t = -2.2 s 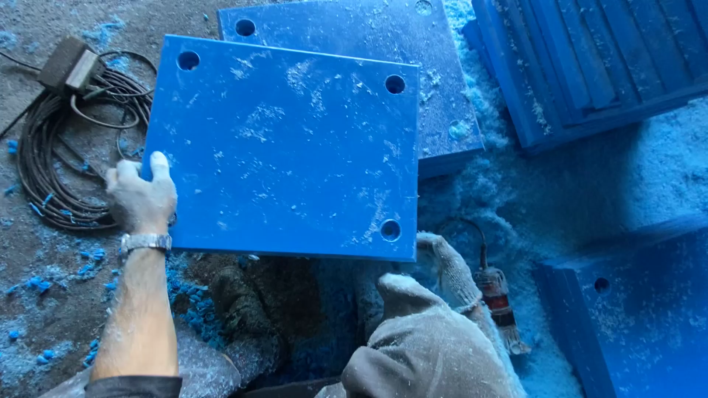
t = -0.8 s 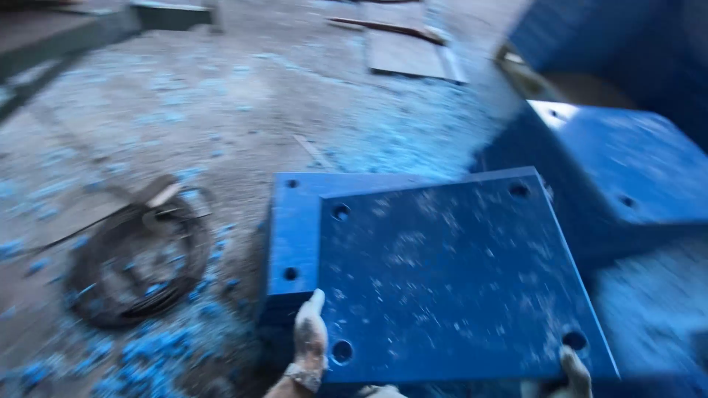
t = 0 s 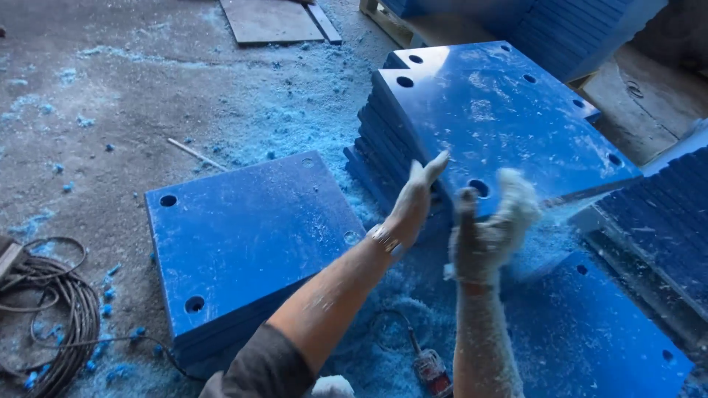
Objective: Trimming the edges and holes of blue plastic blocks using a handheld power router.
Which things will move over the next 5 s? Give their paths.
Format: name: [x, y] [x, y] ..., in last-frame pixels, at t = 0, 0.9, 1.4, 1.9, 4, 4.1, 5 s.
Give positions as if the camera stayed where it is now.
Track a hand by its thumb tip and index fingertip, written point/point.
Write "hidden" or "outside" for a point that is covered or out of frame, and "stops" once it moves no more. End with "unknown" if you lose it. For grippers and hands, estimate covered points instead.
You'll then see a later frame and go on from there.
blue plastic block with corner holes: [503, 119] [512, 82] [544, 131] hidden hidden hidden hidden
blue plastic block with corner holes: [586, 337] [586, 337] [586, 337] [591, 370] [366, 300] [347, 291] [271, 266]
left hand: [435, 162]/[412, 169] [329, 335]/[331, 343] [330, 341]/[333, 345] [345, 362]/[345, 365] [249, 344]/[262, 368] [228, 356]/[245, 376] [307, 388]/[293, 346]
right hand: [478, 190]/[520, 180] [489, 140]/[517, 129] [451, 208]/[478, 188] [487, 359]/[511, 343] unknown

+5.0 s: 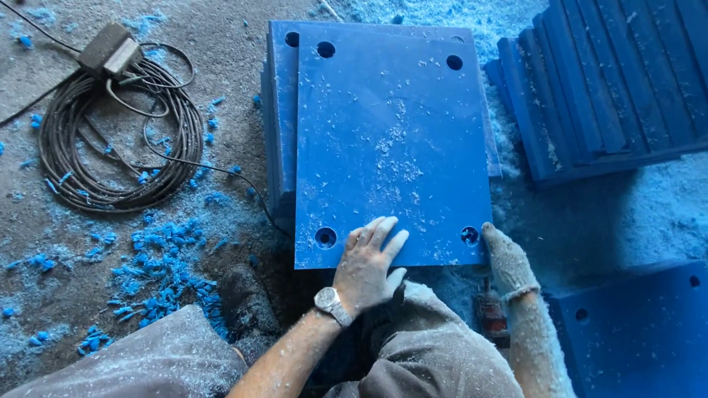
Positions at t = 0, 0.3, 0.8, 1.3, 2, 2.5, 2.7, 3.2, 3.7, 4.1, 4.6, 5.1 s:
blue plastic block with corner holes: [391, 146] [395, 146] [374, 122] [382, 124] [382, 118] [387, 120] [386, 119] [369, 107] stops
handheld corded power router: [492, 316] [494, 319] [497, 322] [500, 327] [498, 311] [513, 336] [511, 323] [552, 291] [562, 294] [553, 290] [558, 299] [621, 298]
left hand: [403, 273]/[402, 233] [331, 211]/[301, 188] [288, 200]/[277, 210] [354, 199]/[335, 184] [417, 234]/[412, 215] [418, 234]/[413, 218] [423, 236]/[416, 223] [592, 327]/[625, 265] [593, 332]/[645, 280] [599, 333]/[642, 284] [608, 348]/[686, 301] [447, 203]/[438, 185]
right hand: [486, 226]/[479, 231] [481, 237]/[482, 225] [460, 200]/[461, 215] [498, 273]/[522, 264] [487, 306]/[503, 305] [505, 323]/[514, 314] [515, 315]/[525, 306] [493, 320]/[505, 308] [500, 334]/[516, 318] [501, 332]/[519, 315] [508, 333]/[527, 315] [577, 272]/[602, 255]

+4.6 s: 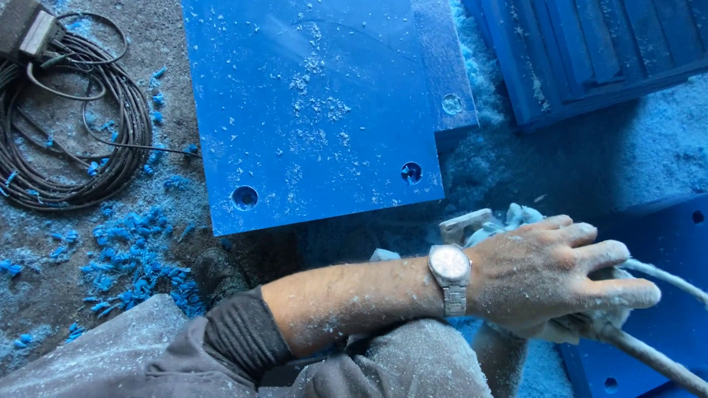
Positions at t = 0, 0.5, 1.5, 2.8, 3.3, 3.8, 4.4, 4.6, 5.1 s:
blue plastic block with corner holes: [310, 77] [316, 82] [312, 90] [319, 86] [320, 88] [318, 89] stops
handheld corded power router: [537, 271] [598, 272] [520, 250] [497, 215] [499, 213] [499, 209] stops
left hand: [576, 335]/[659, 288] [413, 181]/[403, 160] [404, 219]/[414, 197] [431, 242]/[421, 188] [433, 239]/[422, 188] [433, 235]/[421, 184] stops
right hand: [486, 307]/[507, 287] [545, 255]/[576, 230] [494, 249]/[529, 221] [510, 319]/[549, 300] [522, 304]/[565, 288] [526, 301]/[574, 286] [468, 212]/[518, 194] [469, 213]/[518, 195] [461, 212]/[509, 194]

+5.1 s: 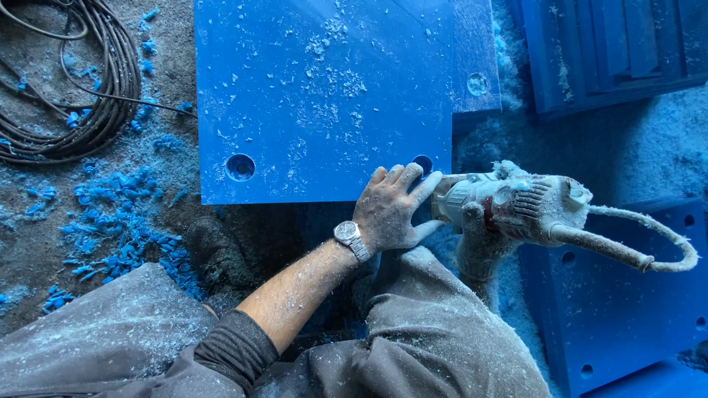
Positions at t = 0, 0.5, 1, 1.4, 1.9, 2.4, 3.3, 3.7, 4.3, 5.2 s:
handheld corded power router: [510, 205] [514, 201] [512, 202] [506, 197] [509, 192] [513, 186] [515, 179] [518, 174] [520, 166] [521, 153]
left hand: [441, 229]/[433, 174] [439, 229]/[432, 167] [419, 212]/[420, 172] [426, 210]/[418, 174] [429, 210]/[419, 173] [432, 208]/[421, 175] stops
right hand: [468, 208]/[520, 193] [469, 204]/[527, 185] [469, 204]/[535, 191] [465, 201]/[524, 187] [469, 198]/[523, 187] [473, 194]/[526, 187] [475, 184]/[527, 170] [478, 181]/[528, 168] [479, 170]/[520, 151] [480, 159]/[531, 142]

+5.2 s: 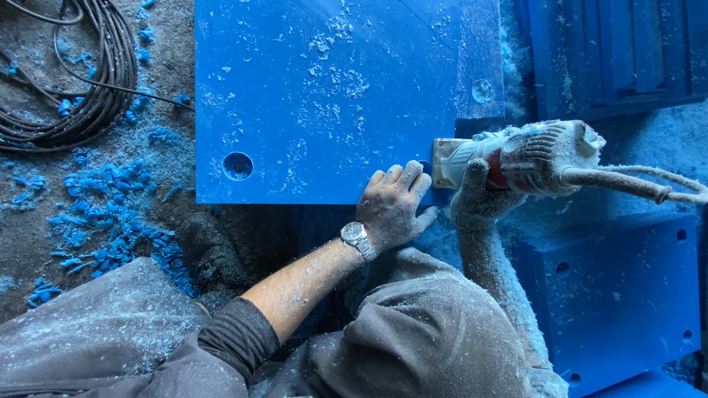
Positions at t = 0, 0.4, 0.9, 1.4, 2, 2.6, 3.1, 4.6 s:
handheld corded power router: [517, 159] [518, 152] [519, 145] [523, 137] [524, 128] [527, 118] [529, 109] [540, 82]
right hand: [477, 164]/[527, 148] [477, 155]/[526, 136] [481, 150]/[533, 136] [481, 142]/[540, 130] [484, 133]/[547, 127] [485, 124]/[549, 115] [489, 116]/[545, 103] [501, 87]/[563, 75]

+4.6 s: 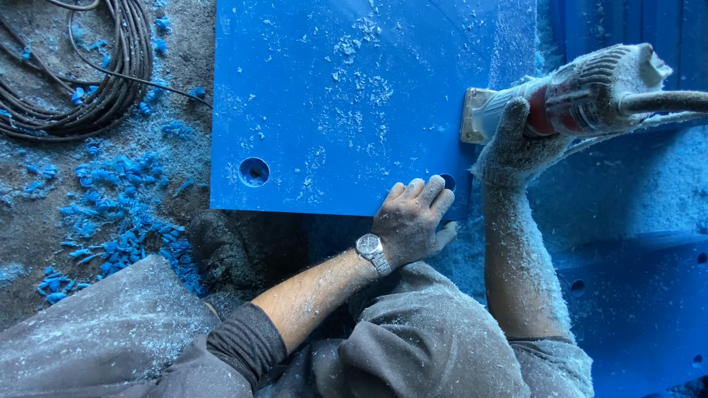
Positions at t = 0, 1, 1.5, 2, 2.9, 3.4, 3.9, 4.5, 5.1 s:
blue plastic block with corner holes: [352, 69] [354, 69] [355, 68] [348, 70] [331, 94] [331, 104] [334, 111] [331, 114] [331, 115]
handheld corded power router: [560, 102] [567, 83] [575, 70] [558, 164] [529, 135] [514, 157] [532, 168] [541, 172] [541, 169]
left hand: [454, 229]/[445, 197] [456, 230]/[448, 197] [458, 230]/[450, 196] [449, 228]/[444, 195] [436, 257]/[418, 235] [414, 191]/[395, 177] outside outside outside/[422, 8]
right hand: [520, 105]/[583, 95] [526, 90]/[594, 80] [529, 78]/[607, 73] [525, 129]/[587, 111] [491, 140]/[539, 116] [475, 160]/[526, 141] [486, 168]/[544, 139] [491, 174]/[550, 144] [493, 168]/[556, 138]

